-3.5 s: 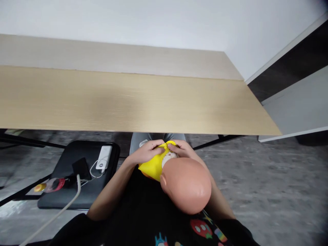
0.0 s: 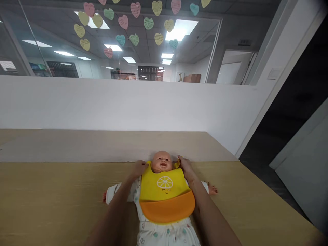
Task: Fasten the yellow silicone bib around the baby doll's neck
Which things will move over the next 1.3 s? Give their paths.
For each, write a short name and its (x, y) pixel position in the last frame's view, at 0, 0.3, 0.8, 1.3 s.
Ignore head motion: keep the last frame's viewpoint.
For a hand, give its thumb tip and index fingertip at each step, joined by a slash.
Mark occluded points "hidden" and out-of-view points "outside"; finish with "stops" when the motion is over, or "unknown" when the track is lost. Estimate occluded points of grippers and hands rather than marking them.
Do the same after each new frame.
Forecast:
left hand: (149, 165)/(146, 171) (152, 165)/(149, 165) (174, 216)/(174, 211) (174, 229)/(176, 223)
right hand: (177, 155)/(177, 161) (172, 161)/(172, 162) (172, 162)/(172, 165) (172, 162)/(171, 164)

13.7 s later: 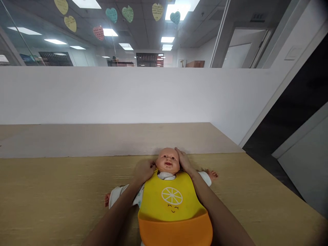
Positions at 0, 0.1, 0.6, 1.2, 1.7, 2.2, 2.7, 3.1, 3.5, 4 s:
baby doll in white patterned pajamas: (169, 191) (169, 191) (171, 198) (172, 234) hidden hidden hidden hidden hidden hidden
yellow silicone bib with orange pocket: (173, 208) (173, 208) (173, 205) (173, 226) hidden hidden hidden hidden hidden hidden
left hand: (156, 166)/(157, 167) (156, 166)/(157, 168) (156, 166)/(152, 178) (152, 173)/(153, 177) unknown
right hand: (175, 148)/(172, 155) (176, 149)/(173, 156) (183, 162)/(182, 168) (189, 169)/(189, 179) unknown

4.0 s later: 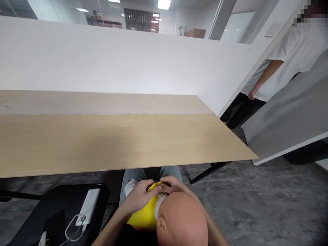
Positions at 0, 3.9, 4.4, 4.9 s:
baby doll in white patterned pajamas: (172, 213) (165, 204) (174, 194) (161, 161)
yellow silicone bib with orange pocket: (145, 214) (142, 211) (147, 213) (160, 180)
left hand: (161, 187)/(158, 195) (147, 194)/(149, 186) (153, 191)/(155, 189) (144, 148)/(143, 151)

